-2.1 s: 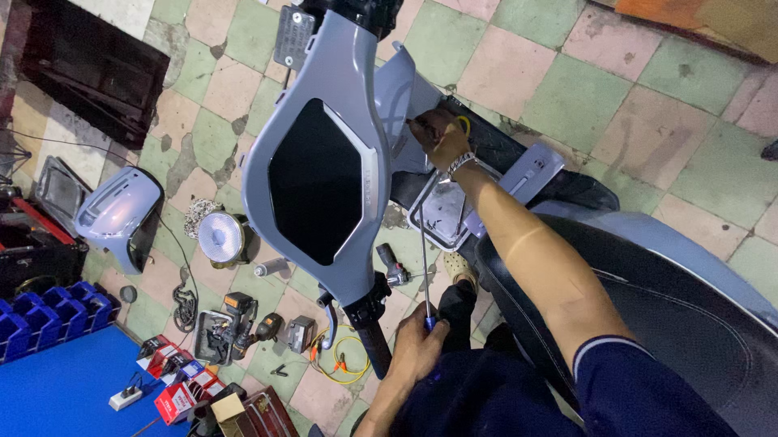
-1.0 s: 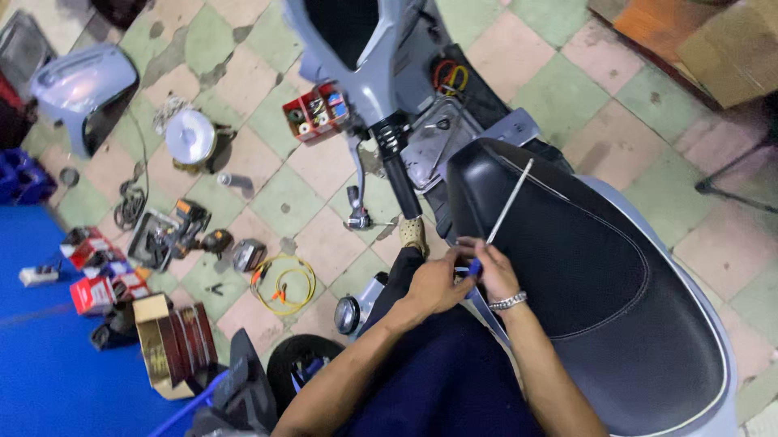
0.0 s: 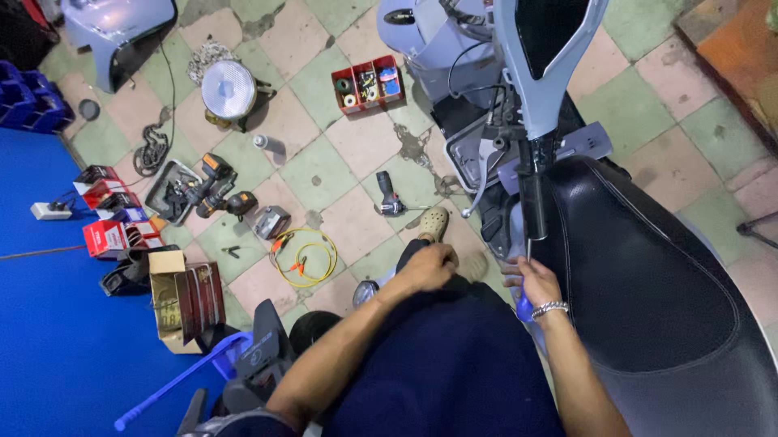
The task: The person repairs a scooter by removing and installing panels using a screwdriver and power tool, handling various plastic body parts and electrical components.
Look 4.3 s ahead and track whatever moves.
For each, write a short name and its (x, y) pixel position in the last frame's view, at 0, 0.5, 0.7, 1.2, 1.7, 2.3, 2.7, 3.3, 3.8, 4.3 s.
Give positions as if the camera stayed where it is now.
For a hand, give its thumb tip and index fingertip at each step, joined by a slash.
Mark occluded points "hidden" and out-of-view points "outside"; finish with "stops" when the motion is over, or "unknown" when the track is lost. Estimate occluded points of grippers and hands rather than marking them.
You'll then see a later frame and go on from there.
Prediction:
blue-handled screwdriver: (528, 269) (508, 245) (502, 238) (503, 225) (442, 201) (450, 226) (452, 216) (412, 79) outside outside
left hand: (451, 266)/(453, 264) (445, 264)/(446, 261) (437, 262)/(440, 256) (415, 186)/(416, 191) (385, 95)/(388, 102) (458, 145)/(457, 147) (474, 118)/(473, 128) outside outside outside
right hand: (524, 255)/(510, 259) (504, 252)/(493, 256) (497, 244)/(488, 248) (495, 226)/(486, 235) (440, 213)/(440, 238) (447, 221)/(440, 232) (445, 224)/(445, 244) (417, 82)/(448, 66) outside outside

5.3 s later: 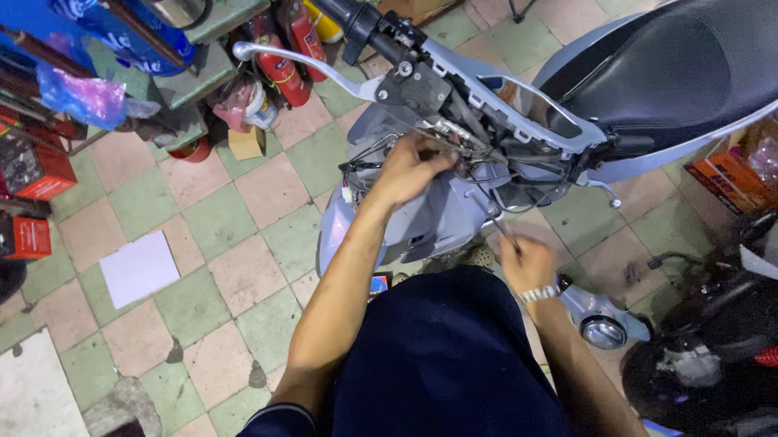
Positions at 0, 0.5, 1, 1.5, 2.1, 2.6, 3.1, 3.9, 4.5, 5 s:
blue-handled screwdriver: (501, 231) (611, 180) (532, 261) (644, 287) (674, 411) (665, 312) (543, 245) (579, 215) (552, 192) (567, 197)
left hand: (452, 158)/(447, 151) (455, 149)/(433, 141) (450, 115)/(437, 124) (479, 183)/(466, 170) (557, 361)/(527, 367) (552, 342)/(534, 349) (518, 242)/(517, 246) (559, 206)/(560, 207) (520, 201)/(525, 202) (513, 217)/(514, 217)
right hand: (504, 236)/(506, 244) (603, 189)/(595, 212) (530, 258)/(536, 264) (631, 297)/(620, 306) (660, 412)/(683, 427) (667, 332)/(668, 348) (544, 248)/(544, 257) (598, 218)/(595, 217) (560, 187)/(558, 188) (551, 192)/(558, 181)

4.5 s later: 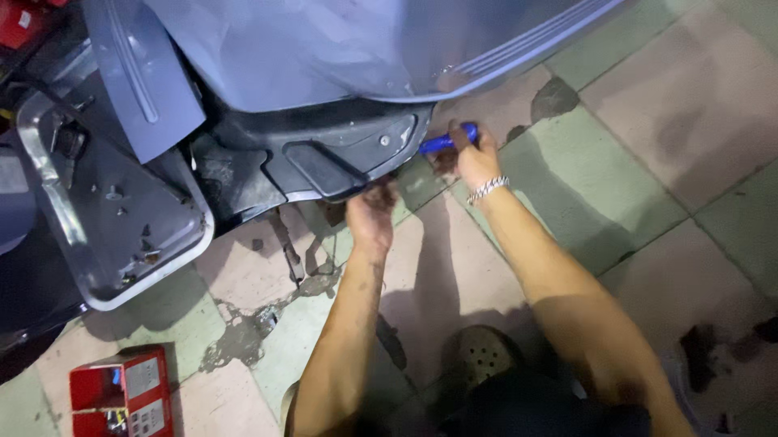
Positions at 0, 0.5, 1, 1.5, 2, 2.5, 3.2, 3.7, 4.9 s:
blue-handled screwdriver: (440, 143) (446, 148) (455, 155) (348, 216) (307, 227) (373, 227) hidden hidden (447, 127)
left hand: (359, 178)/(376, 178) (386, 217)/(388, 218) (382, 194)/(381, 194) (349, 209)/(351, 194) (288, 213)/(305, 206) (357, 208)/(357, 203) (390, 180)/(380, 175) (395, 182)/(388, 169) (428, 144)/(429, 127)
right hand: (454, 122)/(456, 129) (421, 142)/(434, 104) (451, 155)/(469, 131) (350, 217)/(345, 199) (269, 259)/(265, 244) (370, 260)/(358, 254) (347, 229)/(347, 211) (476, 123)/(486, 96) (309, 242)/(307, 214)

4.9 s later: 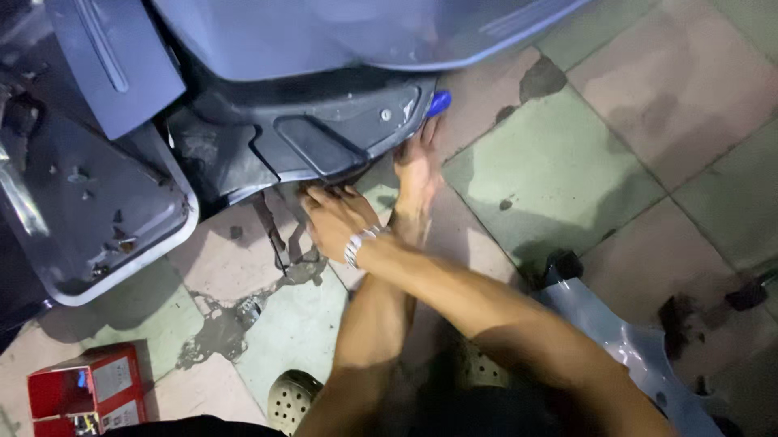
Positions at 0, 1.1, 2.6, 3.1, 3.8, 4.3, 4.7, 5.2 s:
blue-handled screwdriver: (438, 104) (503, 101) hidden hidden hidden (443, 102) (451, 86) (490, 70)
left hand: (419, 122)/(419, 104) (396, 179)/(381, 161) (378, 169)/(372, 167) (379, 159)/(369, 149) (408, 141)/(409, 141) (400, 125)/(414, 109) (414, 104)/(422, 94) (508, 55)/(524, 45)
right hand: (298, 223)/(295, 194) (530, 80)/(536, 65) (365, 201)/(370, 175) (476, 71)/(484, 63) (363, 206)/(357, 181) (353, 246)/(358, 224) (524, 153)/(521, 138) (537, 191)/(533, 178)

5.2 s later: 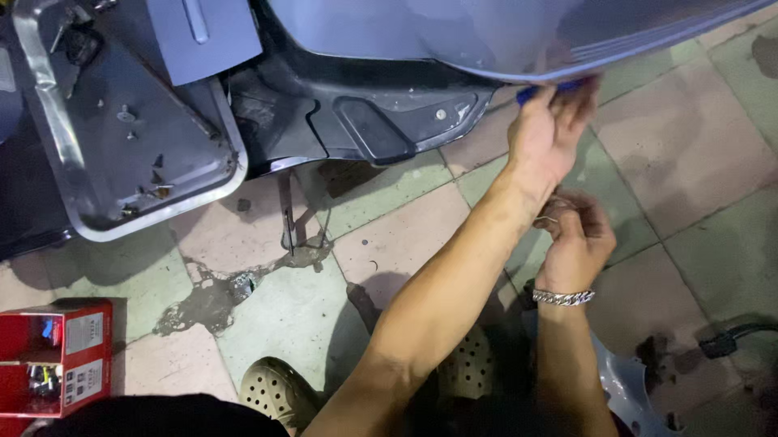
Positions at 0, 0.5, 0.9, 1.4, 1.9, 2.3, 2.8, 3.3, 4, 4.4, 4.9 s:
blue-handled screwdriver: (535, 93) (445, 176) (331, 191) (387, 197) (380, 184) (420, 154) (470, 117) (498, 113) (570, 105) (535, 122) (341, 204)
left hand: (555, 83)/(572, 77) (443, 153)/(447, 164) (324, 203)/(336, 205) (386, 219)/(373, 216) (376, 209)/(366, 197) (419, 165)/(411, 154) (431, 204)/(423, 179) (423, 170)/(408, 164) (532, 128)/(554, 101) (442, 182)/(446, 169) (359, 215)/(354, 190)
right hand: (565, 209)/(563, 197) (492, 180)/(495, 179) (422, 180)/(416, 174) (402, 207)/(419, 186) (446, 160)/(458, 135) (493, 136)/(485, 131) (350, 214)/(356, 179) (389, 200)/(390, 173) (563, 108)/(586, 86) (561, 131)/(555, 126) (325, 247)/(317, 226)

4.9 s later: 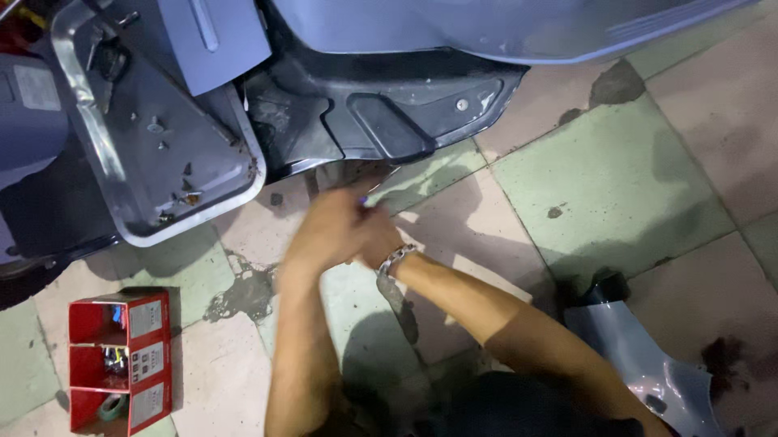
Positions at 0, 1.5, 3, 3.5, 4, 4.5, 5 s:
blue-handled screwdriver: (366, 198) hidden (551, 103) (339, 169) (370, 173) (524, 103) (529, 114)
left hand: (379, 214)/(374, 187) (456, 164)/(443, 156) (421, 159)/(411, 149) (335, 162)/(364, 160) (334, 155)/(330, 145) (414, 147)/(390, 127) (427, 130)/(404, 114)
right hand: (350, 242)/(342, 222) (477, 154)/(479, 144) (555, 94)/(562, 90) (351, 187)/(357, 151) (424, 181)/(430, 181) (527, 101)/(515, 101) (544, 106)/(531, 100)

